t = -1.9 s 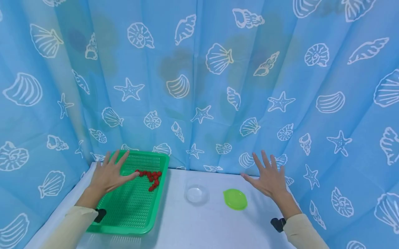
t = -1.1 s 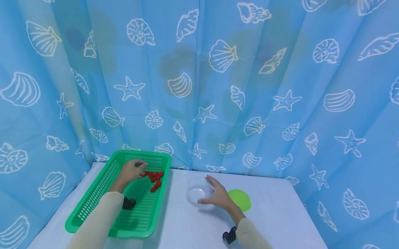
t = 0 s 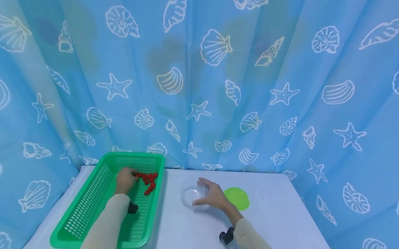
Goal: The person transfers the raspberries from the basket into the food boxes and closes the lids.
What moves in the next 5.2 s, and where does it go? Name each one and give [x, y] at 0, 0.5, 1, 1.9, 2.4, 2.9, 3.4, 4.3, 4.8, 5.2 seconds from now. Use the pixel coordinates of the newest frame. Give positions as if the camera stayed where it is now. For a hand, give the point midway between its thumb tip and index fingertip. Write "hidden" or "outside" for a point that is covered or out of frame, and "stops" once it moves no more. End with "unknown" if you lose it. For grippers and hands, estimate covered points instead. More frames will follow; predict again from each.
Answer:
clear round food box: [194, 194] [194, 194] [194, 194] [208, 195] [208, 194] [209, 194] [207, 194] stops
red raspberry: [137, 175] [136, 173] [150, 153] [199, 174] [204, 186] [210, 192] stops
left hand: [144, 173] [144, 171] [156, 153] [203, 171] [208, 184] [214, 189] [204, 165] [141, 169] [140, 173] [139, 172]
right hand: [199, 186] [199, 186] [198, 187] [209, 186] stops

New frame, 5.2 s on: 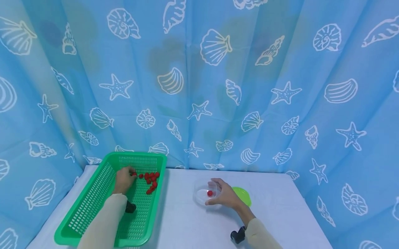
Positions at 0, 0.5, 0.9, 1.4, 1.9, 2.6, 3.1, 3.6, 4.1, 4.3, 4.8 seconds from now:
red raspberry: [134, 175] [144, 161] [163, 148] [188, 155] [201, 179] [204, 188] [203, 189] stops
left hand: [141, 172] [152, 159] [170, 148] [193, 153] [206, 175] [210, 187] [211, 186] [188, 152] [162, 159] [157, 163] [149, 169]

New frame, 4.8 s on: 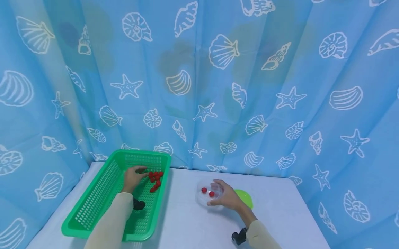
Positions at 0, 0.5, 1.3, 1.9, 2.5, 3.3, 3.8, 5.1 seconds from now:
red raspberry: hidden [145, 175] [160, 153] [194, 163] [204, 184] [208, 198] stops
left hand: [153, 168] [151, 171] [165, 152] [197, 160] [207, 180] [210, 184] [193, 152] [159, 178]

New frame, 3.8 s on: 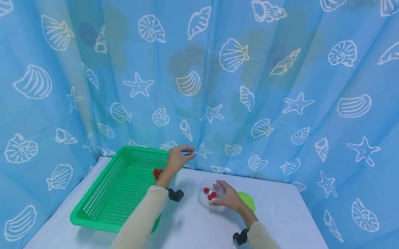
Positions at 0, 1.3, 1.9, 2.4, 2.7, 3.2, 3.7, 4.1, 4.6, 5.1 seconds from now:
red raspberry: hidden [158, 176] [161, 165] [180, 148] [195, 150] [208, 168] [210, 185] [210, 187] [213, 198] [213, 198]
left hand: [198, 152] [164, 176] [167, 163] [185, 149] [199, 149] [212, 166] [214, 182] [214, 184] [213, 168] [176, 148]

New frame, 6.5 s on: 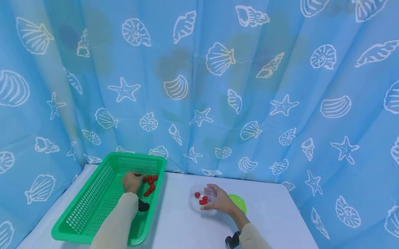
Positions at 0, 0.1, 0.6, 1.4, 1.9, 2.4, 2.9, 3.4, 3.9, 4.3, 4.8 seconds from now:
red raspberry: [146, 178] [146, 178] [146, 178] [147, 178] [147, 169] [150, 162] [166, 154] [184, 160] [197, 176] [199, 188] [201, 193]
left hand: [149, 173] [149, 174] [152, 175] [151, 175] [152, 165] [155, 161] [171, 153] [189, 157] [201, 173] [204, 184] [206, 190]

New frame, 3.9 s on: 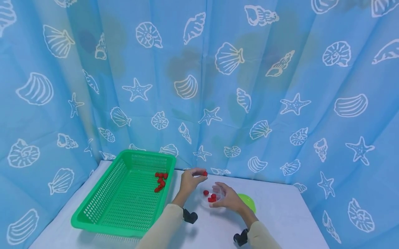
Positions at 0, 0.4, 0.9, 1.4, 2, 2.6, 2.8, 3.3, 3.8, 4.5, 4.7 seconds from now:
red raspberry: [205, 174] [208, 185] [209, 190] [208, 196] stops
red raspberry: [160, 180] [160, 180] [160, 180] [160, 180] [160, 180] [160, 180] [160, 180] [159, 179] [161, 177] [170, 154] [175, 151]
left hand: [209, 171] [212, 183] [214, 188] [210, 167] [176, 152] [166, 170] [165, 175] [165, 177] [166, 175] [174, 153] [179, 150]

